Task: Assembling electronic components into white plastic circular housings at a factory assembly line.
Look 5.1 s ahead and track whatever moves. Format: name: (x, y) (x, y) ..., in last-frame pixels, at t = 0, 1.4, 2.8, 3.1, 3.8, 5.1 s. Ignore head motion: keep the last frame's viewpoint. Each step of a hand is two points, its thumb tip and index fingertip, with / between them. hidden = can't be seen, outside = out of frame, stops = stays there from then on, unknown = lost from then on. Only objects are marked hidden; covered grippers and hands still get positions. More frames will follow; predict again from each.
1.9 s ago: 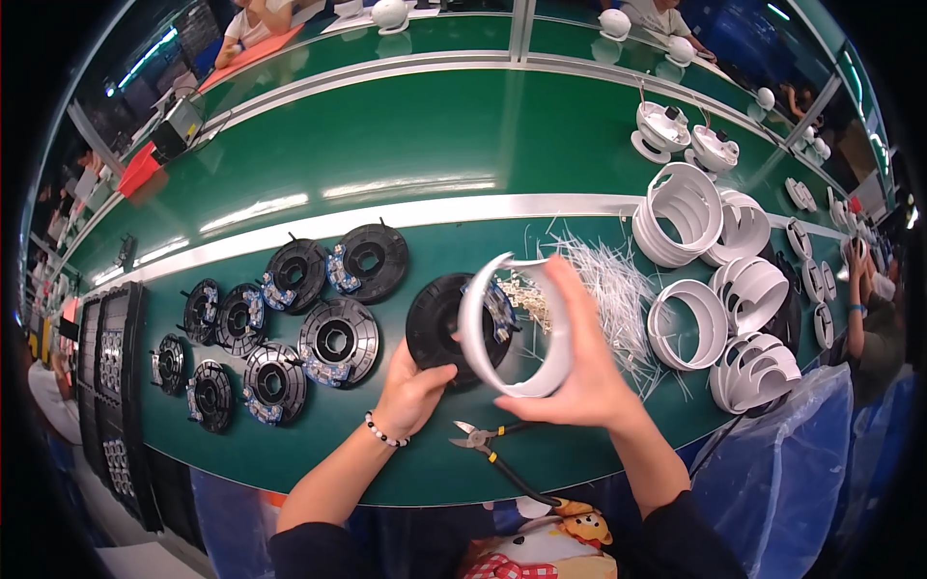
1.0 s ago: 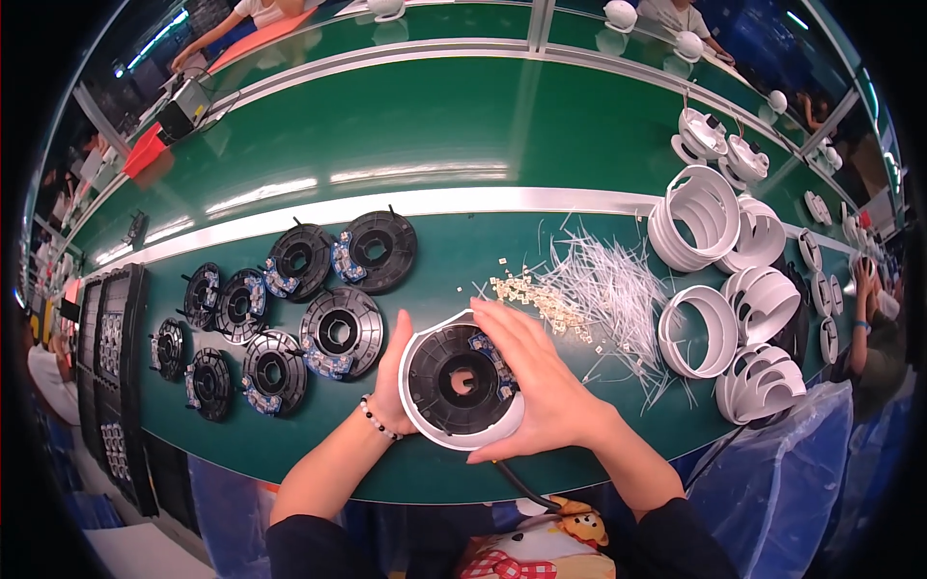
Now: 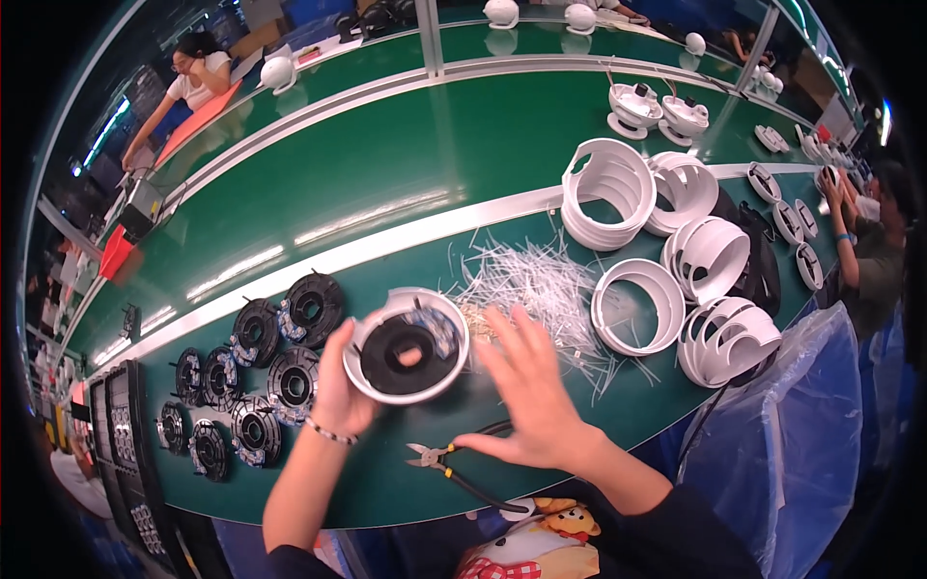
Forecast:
white plastic ring housing: (407, 346) (618, 141) stops
black disc with circuit board: (408, 350) (616, 146) stops
white plastic ring housing: (637, 307) (470, 448) (385, 391) (382, 395) (355, 389) (394, 177)
black disc with circuit board: (311, 307) (308, 277) (389, 390) (387, 392) (351, 390) (380, 180)
left hand: (343, 317)/(387, 308) (301, 270)/(297, 251) (356, 354)/(407, 338) (341, 353)/(411, 337) (337, 366)/(389, 336) (418, 377)/(453, 370)
right hand: (468, 438)/(478, 337) (501, 484)/(444, 421) (414, 452)/(425, 323) (415, 450)/(412, 331) (397, 438)/(416, 321) (358, 268)/(352, 252)

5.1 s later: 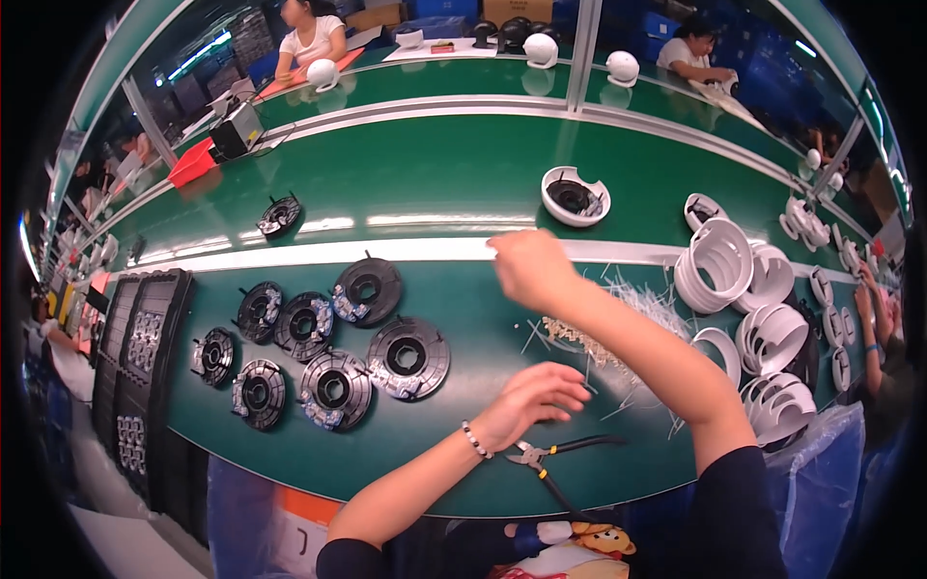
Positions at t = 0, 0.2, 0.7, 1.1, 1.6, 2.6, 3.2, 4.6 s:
white plastic ring housing: (714, 362) (714, 362) (714, 362) (714, 362) (714, 362) (595, 427) (619, 372) (546, 373)
black disc with circuit board: (407, 358) (409, 360) (520, 307) (556, 361) (549, 343) (544, 329) (538, 327) (548, 369)
left hand: (550, 377)/(575, 379) (565, 423)/(589, 419) (469, 346)/(481, 357) (493, 344)/(498, 312) (487, 337)/(501, 322) (493, 335)/(503, 311) (495, 341)/(498, 311) (478, 338)/(541, 336)
right hand: (499, 266)/(495, 250) (418, 342)/(431, 318) (511, 269)/(505, 253) (517, 318)/(501, 299) (718, 377)/(723, 391) (538, 457)/(555, 443) (595, 432)/(636, 324) (523, 438)/(565, 327)

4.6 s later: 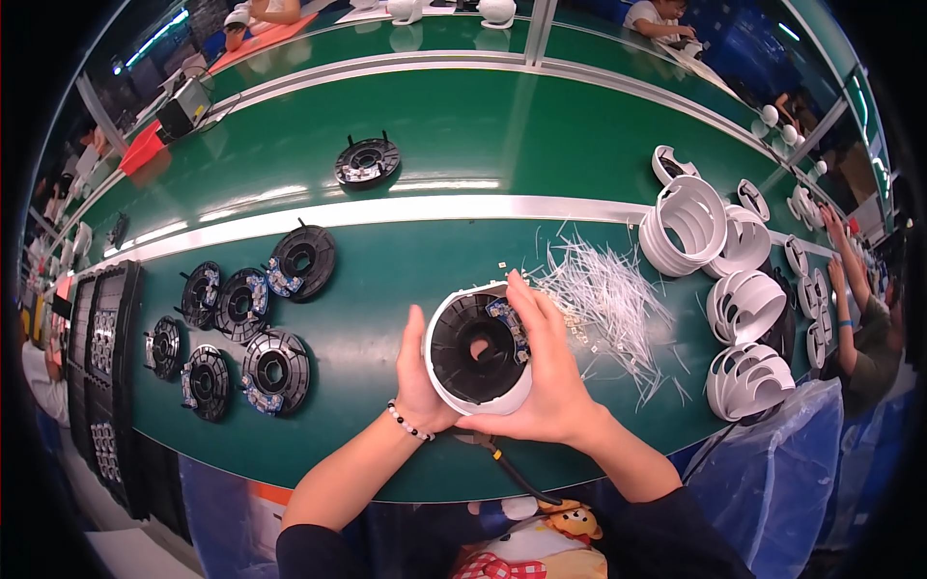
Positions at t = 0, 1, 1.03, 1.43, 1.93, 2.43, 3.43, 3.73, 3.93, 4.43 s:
white plastic ring housing: (479, 352) (562, 312) (580, 302) (617, 182) (671, 154) stops
black disc with circuit board: (478, 349) (551, 316) (570, 309) (642, 181) (670, 155) stops
white plastic ring housing: (690, 219) (690, 219) (690, 219) (692, 219) (702, 218) (551, 402) (524, 420) (597, 313) (568, 327) (545, 356)
black disc with circuit board: (366, 162) (366, 162) (366, 162) (366, 162) (366, 162) (495, 157) (488, 284) (536, 312) (553, 326) (522, 357)
left hand: (418, 304)/(489, 300) (431, 300)/(478, 278) (431, 288)/(479, 269) (496, 158)/(514, 167) (470, 125)/(457, 106) (438, 164)/(427, 149) (429, 300)/(411, 271) (473, 332)/(451, 289) (474, 373)/(491, 307) (434, 310)/(489, 319)
right hand: (472, 416)/(513, 291) (475, 388)/(522, 304) (483, 386)/(529, 304) (661, 271)/(669, 245) (679, 245)/(681, 243) (509, 464)/(511, 457) (523, 464)/(505, 357) (528, 385)/(595, 261) (505, 396)/(565, 274) (499, 441)/(548, 292)

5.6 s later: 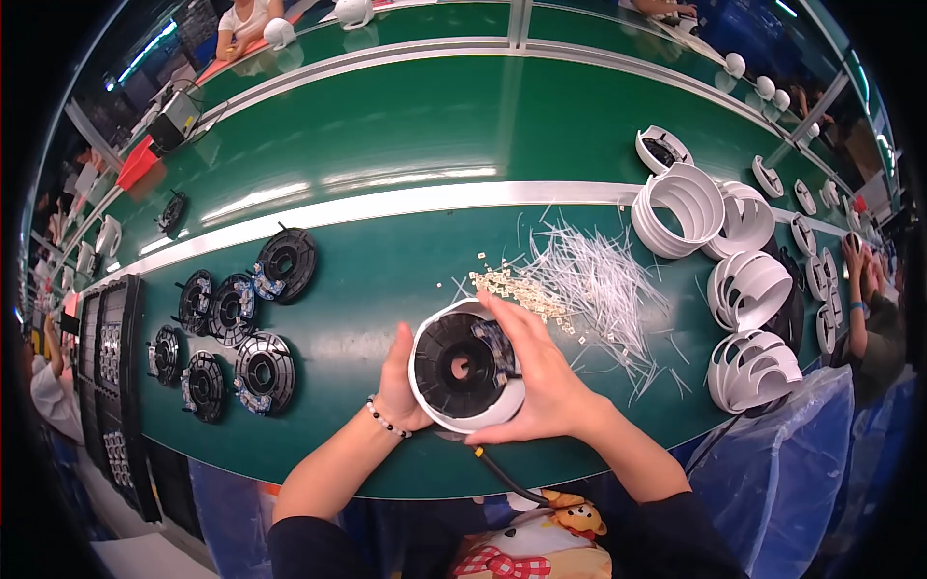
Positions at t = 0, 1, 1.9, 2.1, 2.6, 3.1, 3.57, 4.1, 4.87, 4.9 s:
white plastic ring housing: (468, 368) (556, 146) (715, 129) stops
black disc with circuit board: (462, 366) (530, 151) (714, 130) stops
white plastic ring housing: (681, 207) (685, 205) (547, 384) (548, 405) (554, 328) (496, 330) (492, 338) (491, 348) (471, 346) (470, 346)
black disc with circuit board: (285, 265) (285, 265) (287, 264) (302, 241) (442, 266) (482, 335) (478, 341) (484, 351) (471, 348) (470, 348)
left hand: (393, 315)/(473, 315) (431, 148)/(452, 150) (297, 259)/(294, 222) (301, 228)/(295, 207) (420, 280)/(395, 255) (417, 322)/(480, 291) (421, 302)/(474, 291) (425, 300)/(479, 294) (421, 319)/(478, 299) (423, 321)/(476, 298)
right hand: (478, 434)/(489, 299) (648, 239)/(660, 219) (533, 447)/(532, 432) (520, 466)/(517, 407) (522, 382)/(581, 263) (474, 394)/(529, 266) (474, 406)/(511, 275) (482, 419)/(498, 290) (466, 412)/(483, 291) (462, 408)/(484, 289)

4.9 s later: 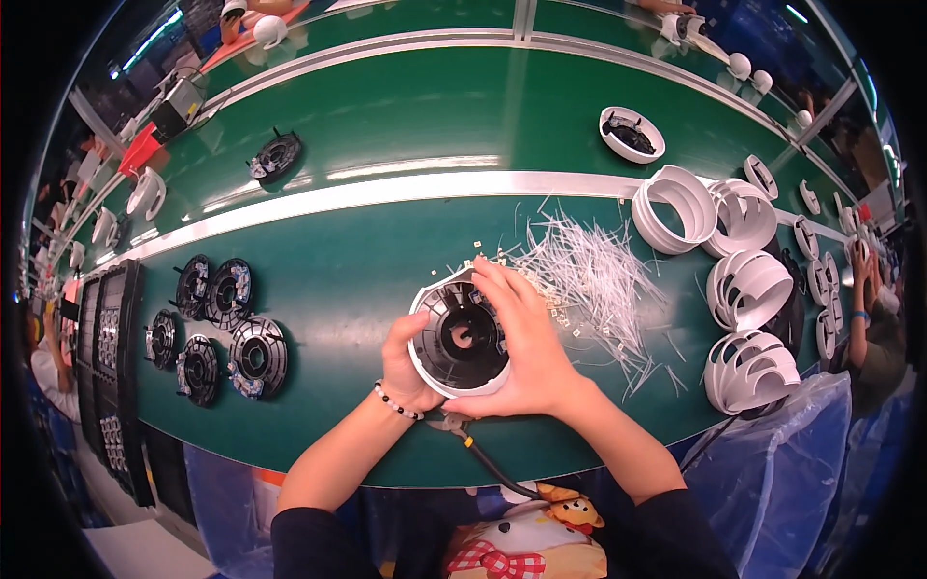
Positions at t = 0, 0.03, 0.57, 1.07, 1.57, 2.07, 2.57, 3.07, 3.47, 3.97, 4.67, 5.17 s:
white plastic ring housing: (463, 333) (462, 333) (512, 280) (517, 116) (764, 170) stops
black disc with circuit board: (462, 334) (462, 334) (507, 285) (514, 112) (762, 171) stops
white plastic ring housing: (676, 207) (676, 207) (676, 207) (676, 207) (489, 364) (475, 399) (484, 393) (534, 279) (508, 319) (490, 331) (476, 322) (555, 239)
black disc with circuit board: (274, 158) (274, 158) (274, 158) (274, 158) (274, 158) (281, 127) (340, 124) (522, 286) (488, 317) (481, 330) (470, 322) (628, 239)
left hand: (415, 305)/(474, 286) (417, 307)/(472, 285) (365, 268)/(403, 247) (457, 120)/(482, 126) (351, 118)/(332, 110) (356, 150)/(316, 129) (335, 146)/(334, 149) (439, 285)/(437, 272) (408, 282)/(476, 277) (423, 288)/(486, 288) (416, 310)/(475, 278) (377, 233)/(403, 220)
right hand: (458, 400)/(478, 278) (454, 397)/(480, 276) (494, 326)/(542, 240) (662, 235)/(663, 233) (505, 441)/(505, 432) (487, 450)/(462, 368) (464, 428)/(489, 305) (480, 330)/(563, 234) (465, 395)/(537, 257) (461, 404)/(527, 269) (439, 390)/(520, 262) (471, 366)/(536, 255)

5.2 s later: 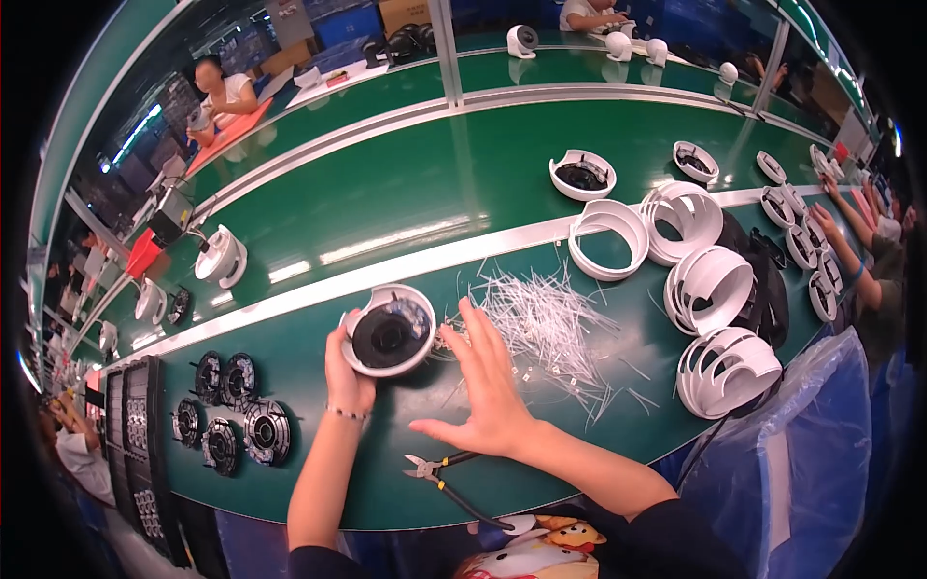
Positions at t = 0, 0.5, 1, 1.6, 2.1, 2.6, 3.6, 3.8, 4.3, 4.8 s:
white plastic ring housing: (388, 330) (431, 210) (414, 243) stops
black disc with circuit board: (390, 333) (430, 210) (414, 244) stops
white plastic ring housing: (608, 239) (608, 239) (608, 239) (611, 236) (461, 441) (448, 466) (397, 391) (399, 400) (400, 403) (384, 388)
black disc with circuit board: (239, 379) (239, 379) (246, 371) (253, 361) (258, 347) (338, 343) (397, 397) (397, 398) (405, 404) (381, 390)
left hand: (340, 324)/(362, 308) (409, 203)/(401, 210) (253, 333)/(256, 305) (253, 372)/(235, 346) (263, 350)/(234, 326) (329, 327)/(318, 314) (356, 360)/(410, 345) (358, 361)/(409, 347) (348, 357)/(420, 350) (341, 368)/(392, 342)
right hand: (418, 424)/(448, 325) (431, 450)/(416, 395) (436, 451)/(417, 421) (598, 264)/(603, 266) (463, 503)/(458, 497) (463, 500)/(430, 412) (406, 443)/(432, 322) (407, 454)/(421, 334) (416, 459)/(404, 346) (392, 446)/(413, 346)

